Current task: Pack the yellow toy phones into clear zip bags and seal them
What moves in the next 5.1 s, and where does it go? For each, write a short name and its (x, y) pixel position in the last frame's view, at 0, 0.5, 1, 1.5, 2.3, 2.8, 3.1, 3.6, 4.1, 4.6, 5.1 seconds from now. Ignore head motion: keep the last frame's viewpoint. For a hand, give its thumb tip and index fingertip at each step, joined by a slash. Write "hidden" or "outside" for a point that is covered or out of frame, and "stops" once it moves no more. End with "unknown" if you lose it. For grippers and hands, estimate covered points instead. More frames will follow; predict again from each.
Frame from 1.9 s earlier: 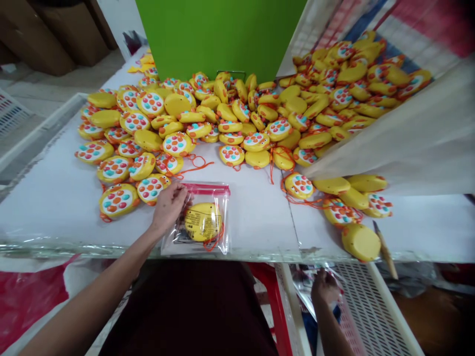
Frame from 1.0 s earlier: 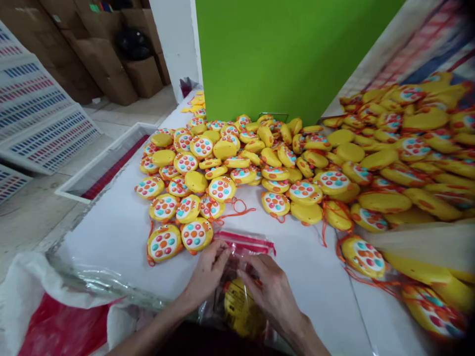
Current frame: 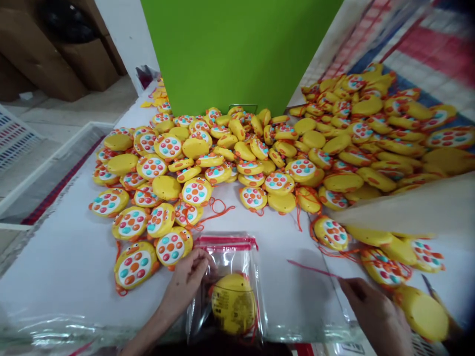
yellow toy phone: (234, 302) (234, 302) (235, 302) outside hidden hidden hidden hidden hidden hidden hidden
clear zip bag: (225, 297) (225, 298) (226, 297) outside hidden hidden hidden hidden hidden hidden hidden
yellow toy phone: (196, 191) (196, 191) (196, 191) (193, 193) (249, 244) (244, 280) (252, 255) (234, 263) (225, 277) (225, 265) (229, 265)
clear zip bag: hidden hidden hidden (229, 292) (229, 292) (229, 292) (229, 292) (229, 292) (218, 283) (217, 263) (224, 270)
yellow toy phone: (189, 174) (189, 174) (189, 174) (189, 174) (189, 174) (189, 174) (189, 174) (189, 174) (189, 174) (194, 181) (231, 232)
left hand: (211, 258)/(212, 265) (210, 257)/(209, 262) (206, 268)/(203, 275) (35, 223)/(25, 204) (225, 270)/(232, 266) (223, 269)/(235, 251) (232, 267)/(239, 263) (206, 268)/(212, 266) (175, 190)/(176, 182) (187, 187)/(189, 175) (228, 235)/(233, 221)
right hand: (335, 280)/(341, 287) (251, 265)/(253, 269) (263, 269)/(259, 281) (212, 203)/(195, 189) (258, 246)/(255, 233) (252, 294)/(246, 272) (264, 258)/(255, 242) (247, 265)/(240, 240) (239, 265)/(224, 249) (239, 253)/(233, 240) (240, 237)/(240, 224)

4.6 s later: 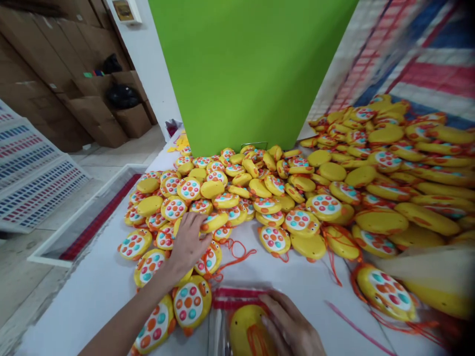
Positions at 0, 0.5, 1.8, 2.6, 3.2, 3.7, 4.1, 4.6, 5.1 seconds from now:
yellow toy phone: (250, 332) (255, 337) (255, 337) outside outside outside outside outside outside
clear zip bag: (241, 331) (250, 343) outside outside outside outside outside outside outside
yellow toy phone: (213, 222) (254, 286) (285, 168) stops
left hand: (207, 230)/(209, 218) (252, 292)/(256, 273) (225, 302)/(222, 284) (238, 320)/(235, 310) (241, 325)/(236, 306) (247, 326)/(252, 325) (243, 326)/(247, 324) (242, 333)/(253, 328) (240, 328)/(247, 343)
right hand: (266, 316)/(257, 297) (266, 296)/(263, 277) (262, 290)/(256, 285) (236, 352)/(239, 343) (242, 324)/(243, 317) (241, 316)/(240, 314) (269, 310)/(264, 315) (246, 325)/(240, 327) (255, 312)/(252, 319)

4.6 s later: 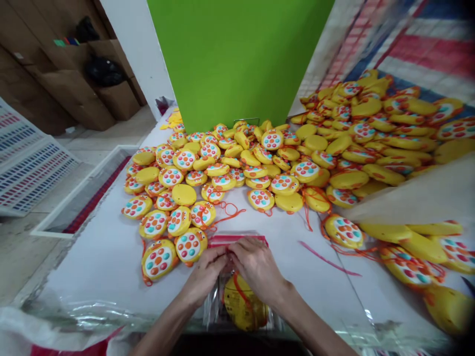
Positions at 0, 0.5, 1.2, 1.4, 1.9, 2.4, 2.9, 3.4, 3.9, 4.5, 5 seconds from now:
yellow toy phone: (246, 301) (244, 299) (243, 292) (243, 294) (244, 299) (93, 184) hidden hidden hidden hidden hidden
clear zip bag: (239, 295) (237, 295) (239, 292) (238, 292) (237, 296) (104, 178) hidden hidden hidden hidden hidden
yellow toy phone: (191, 244) (191, 244) (191, 244) (191, 244) (191, 244) (191, 244) (190, 248) (217, 245) (237, 265) (237, 268) (253, 242)
thin pink peel-off strip: hidden (231, 250) (295, 245) (296, 256) stops
left hand: (231, 256)/(239, 254) (229, 253)/(235, 264) (224, 256)/(225, 259) (224, 256)/(225, 262) (214, 266)/(218, 272) (69, 195)/(75, 192) (182, 258)/(187, 248) (213, 283)/(214, 278) (230, 275)/(230, 256) (232, 273)/(230, 260) (241, 269)/(244, 254)
right hand: (234, 254)/(230, 255) (242, 245)/(239, 249) (298, 259)/(292, 256) (255, 260)/(256, 260) (265, 264)/(266, 274) (250, 242)/(246, 246) (206, 254)/(186, 246) (216, 254)/(208, 237) (241, 273)/(237, 259) (241, 275)/(241, 258) (261, 244)/(257, 233)

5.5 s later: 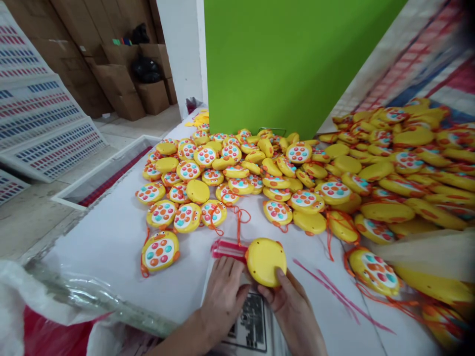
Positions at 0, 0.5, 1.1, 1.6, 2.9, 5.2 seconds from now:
yellow toy phone: (266, 262) (264, 262) (270, 266) (268, 270) (240, 330) (128, 180)
clear zip bag: (249, 314) (249, 314) (249, 314) (249, 314) (231, 319) (113, 180)
left hand: (246, 282)/(248, 274) (249, 270)/(250, 269) (235, 288)/(246, 261) unknown
right hand: (276, 269)/(272, 257) (271, 273)/(271, 256) (281, 274)/(273, 263) (280, 285)/(269, 261) (241, 282)/(233, 282) (241, 280)/(234, 276)

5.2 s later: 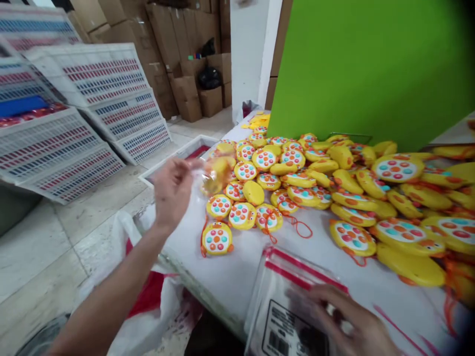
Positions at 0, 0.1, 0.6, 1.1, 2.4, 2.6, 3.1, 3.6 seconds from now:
yellow toy phone: (216, 173) (189, 138) hidden hidden hidden hidden hidden hidden
clear zip bag: (211, 171) (188, 136) hidden hidden hidden hidden hidden hidden
yellow toy phone: (217, 238) (217, 238) (228, 243) (320, 319) (354, 321) (361, 341) (330, 298) (331, 320)
clear zip bag: (293, 316) (293, 316) (293, 316) (293, 316) (293, 316) (293, 316) (293, 316) (304, 348)
left hand: (198, 182)/(196, 178) (179, 173)/(177, 165) (218, 282)/(220, 264) (300, 319)/(320, 302) (304, 316)/(312, 317) (298, 315)/(313, 302) (314, 329)/(319, 333) (276, 284)/(275, 291)
right hand: (303, 298)/(293, 290) (277, 281)/(262, 265) (237, 259)/(225, 232) (324, 327)/(327, 308) (382, 332)/(369, 312) (388, 351)/(373, 324) (346, 320)/(340, 287) (358, 335)/(342, 297)

